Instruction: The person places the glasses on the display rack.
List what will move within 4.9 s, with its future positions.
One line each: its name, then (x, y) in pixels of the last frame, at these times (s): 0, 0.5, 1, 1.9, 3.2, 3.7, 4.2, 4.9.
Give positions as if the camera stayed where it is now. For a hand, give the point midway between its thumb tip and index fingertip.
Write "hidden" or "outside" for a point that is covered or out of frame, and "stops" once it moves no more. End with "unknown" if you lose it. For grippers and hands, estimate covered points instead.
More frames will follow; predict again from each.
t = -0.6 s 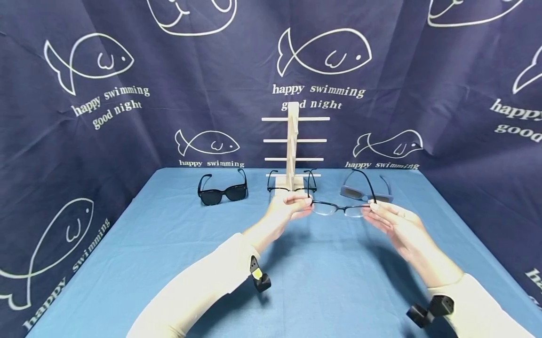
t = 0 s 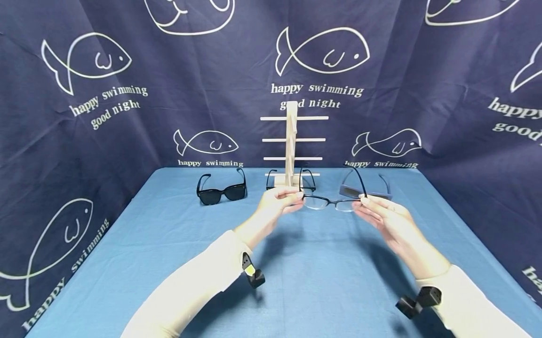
black half-rim clear eyeglasses: (333, 200) (327, 197) (321, 195) (314, 192) (300, 186) (298, 182) (297, 179) (295, 175)
left hand: (307, 193) (301, 192) (296, 190) (289, 188) (276, 181) (274, 178) (274, 176) (273, 173)
right hand: (367, 201) (360, 196) (353, 193) (346, 189) (331, 182) (330, 178) (329, 176) (327, 173)

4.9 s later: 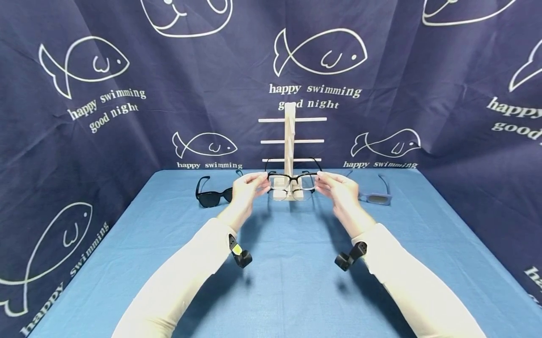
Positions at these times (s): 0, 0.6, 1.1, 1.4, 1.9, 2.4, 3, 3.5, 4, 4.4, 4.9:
left hand: (272, 174) (270, 171) (270, 171) (270, 171) (270, 170) (270, 169) (266, 170) (276, 166) (282, 167) (289, 167) (303, 167)
right hand: (325, 174) (322, 170) (321, 170) (321, 169) (320, 167) (321, 168) (329, 168) (333, 170) (335, 170) (339, 171) (349, 172)

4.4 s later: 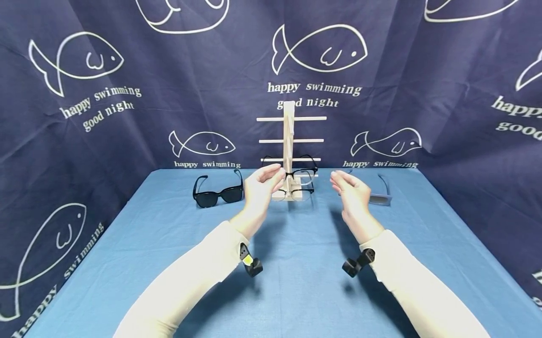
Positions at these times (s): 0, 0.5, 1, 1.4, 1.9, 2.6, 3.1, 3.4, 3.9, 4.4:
left hand: (287, 168) (301, 168) (310, 168) (319, 168) (331, 170) (346, 170) (351, 175) (356, 178) stops
right hand: (339, 172) (348, 173) (357, 174) (363, 175) (373, 176) (386, 176) (395, 178) (397, 179) (401, 182) (402, 185)

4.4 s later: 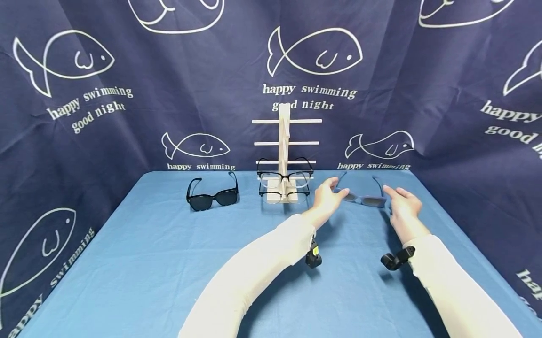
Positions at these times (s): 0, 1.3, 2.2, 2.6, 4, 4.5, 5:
blue-framed sunglasses: (359, 198) (360, 197) (360, 197) (360, 198) (368, 201) (375, 200) (379, 199)
right hand: (395, 186) (394, 192) (391, 196) (390, 197) (399, 201) (408, 202) (411, 200)

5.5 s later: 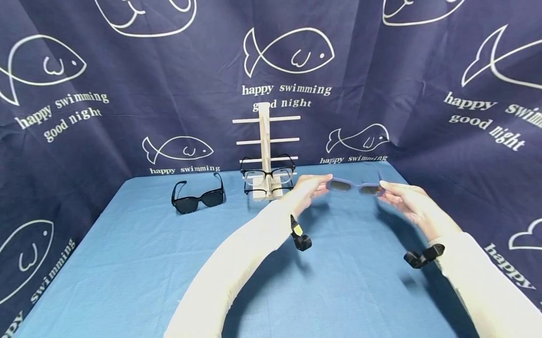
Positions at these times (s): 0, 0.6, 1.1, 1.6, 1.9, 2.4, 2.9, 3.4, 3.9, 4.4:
blue-framed sunglasses: (356, 185) (354, 179) (356, 180) (356, 180) (353, 180) (349, 182) (342, 183) (330, 183) (324, 177) (314, 175)
left hand: (336, 177) (335, 170) (336, 171) (335, 172) (331, 171) (325, 173) (316, 176) (304, 176) (297, 174) (287, 172)
right hand: (389, 186) (388, 179) (390, 179) (393, 180) (392, 179) (387, 180) (379, 180) (367, 177) (359, 170) (349, 168)

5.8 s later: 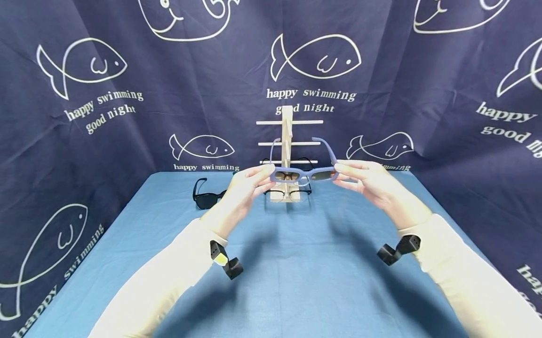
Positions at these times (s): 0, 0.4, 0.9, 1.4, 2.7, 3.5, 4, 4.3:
blue-framed sunglasses: (305, 173) (300, 171) (297, 168) (294, 166) (290, 159) stops
left hand: (277, 168) (272, 166) (269, 164) (269, 161) (267, 156) stops
right hand: (342, 165) (336, 164) (331, 161) (330, 159) (325, 152) stops

